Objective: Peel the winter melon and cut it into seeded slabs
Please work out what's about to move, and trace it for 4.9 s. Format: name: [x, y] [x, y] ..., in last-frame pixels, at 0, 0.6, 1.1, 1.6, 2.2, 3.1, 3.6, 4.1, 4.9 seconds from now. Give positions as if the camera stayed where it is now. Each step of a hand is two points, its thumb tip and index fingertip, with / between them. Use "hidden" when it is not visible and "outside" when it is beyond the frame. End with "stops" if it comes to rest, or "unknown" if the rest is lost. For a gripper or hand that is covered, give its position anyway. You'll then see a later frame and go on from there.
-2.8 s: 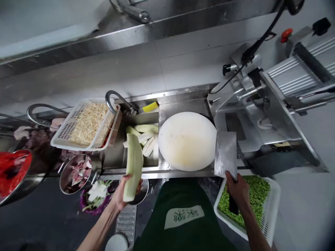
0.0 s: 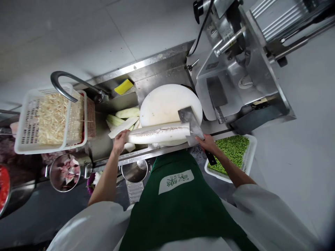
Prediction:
steel cleaver with black handle: [191, 127] [190, 127] [193, 126] [186, 128] [195, 136] [170, 135] [164, 140] [154, 133] [147, 130]
long peeled winter melon slab: [158, 133] [161, 134] [173, 133] [173, 134] [181, 131] [181, 130] [181, 128] [178, 129] [175, 130]
left hand: [125, 130]/[126, 132] [130, 135]/[130, 136] [142, 133]/[142, 133] [142, 134]/[143, 134] [152, 136]/[153, 135] [149, 137]/[150, 139] [151, 139]/[152, 141] [148, 137]/[148, 141] [151, 135]/[152, 134]
right hand: [192, 137]/[199, 141] [193, 140]/[199, 143] [198, 136]/[203, 139] [192, 139]/[199, 144] [199, 142]/[204, 147] [179, 146]/[182, 150] [169, 149]/[173, 154] [154, 143]/[156, 149] unknown

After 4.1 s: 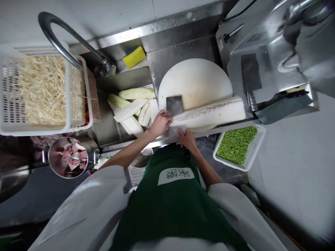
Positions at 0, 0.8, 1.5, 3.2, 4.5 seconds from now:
steel cleaver with black handle: [176, 118] [170, 113] [164, 108] [199, 116] [156, 97]
long peeled winter melon slab: [205, 115] [202, 115] [195, 116] [195, 116] [195, 119]
left hand: [172, 121]/[171, 126] [177, 119]/[176, 118] [196, 120]/[201, 111] [101, 171]/[105, 172] [164, 127]/[163, 127]

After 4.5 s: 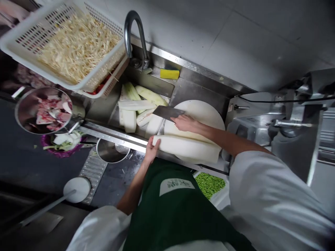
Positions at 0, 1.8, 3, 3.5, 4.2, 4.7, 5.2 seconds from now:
steel cleaver with black handle: [169, 113] [205, 133] [204, 133] [214, 134] [237, 167] [233, 160] [218, 154]
long peeled winter melon slab: [186, 148] [184, 148] [184, 148] [184, 148] [193, 148] [151, 141] [128, 121]
tapered peeled winter melon slab: [128, 116] hidden hidden [127, 121] [196, 117] stops
right hand: [180, 125]/[175, 119] [206, 150]/[207, 143] [204, 149]/[206, 143] [215, 154]/[219, 146] [230, 187]/[234, 180] [225, 176]/[229, 171] [215, 171]/[216, 165]

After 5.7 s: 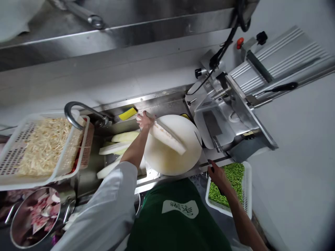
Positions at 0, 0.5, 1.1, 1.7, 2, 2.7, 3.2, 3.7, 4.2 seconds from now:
steel cleaver with black handle: [203, 151] [207, 147] [200, 142] [199, 144] [196, 153] [187, 145] [180, 149] [182, 150] [188, 157]
tapered peeled winter melon slab: [163, 135] [155, 130] [156, 151] [156, 150] [156, 150] [156, 149] [151, 150] [165, 154] [175, 153]
left hand: [155, 115]/[145, 111] [173, 132]/[168, 118] [176, 158]/[176, 149] [177, 153]/[177, 150] [177, 153]/[177, 150] [137, 147]/[136, 141] [137, 151]/[135, 146] [146, 158]/[144, 151] [154, 161]/[152, 154]
right hand: [208, 166]/[207, 161] [215, 161]/[215, 164] [199, 151]/[203, 157] [198, 153]/[199, 159] [196, 164]/[199, 171] [187, 157]/[190, 162] [186, 163]/[190, 168] [189, 162]/[194, 166] [192, 167]/[197, 173]

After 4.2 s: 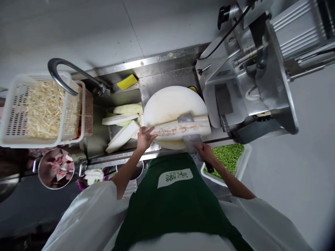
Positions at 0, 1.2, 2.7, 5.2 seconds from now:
steel cleaver with black handle: [191, 134] [190, 133] [161, 133] hidden
tapered peeled winter melon slab: [177, 130] [186, 125] [186, 125] [176, 134]
left hand: [156, 135]/[153, 128] [159, 136]/[161, 136] [155, 134]/[157, 138] [45, 204]/[51, 200]
right hand: [193, 144]/[198, 150] [194, 143]/[199, 150] [163, 144]/[166, 152] unknown

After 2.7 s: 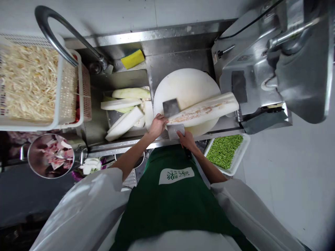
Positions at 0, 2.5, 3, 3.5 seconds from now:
steel cleaver with black handle: [174, 120] hidden [252, 131] [241, 122]
tapered peeled winter melon slab: [202, 112] [197, 120] [199, 118] [198, 116]
left hand: [168, 120]/[169, 124] [43, 192]/[49, 187] [182, 125]/[192, 114] [177, 129]/[183, 113]

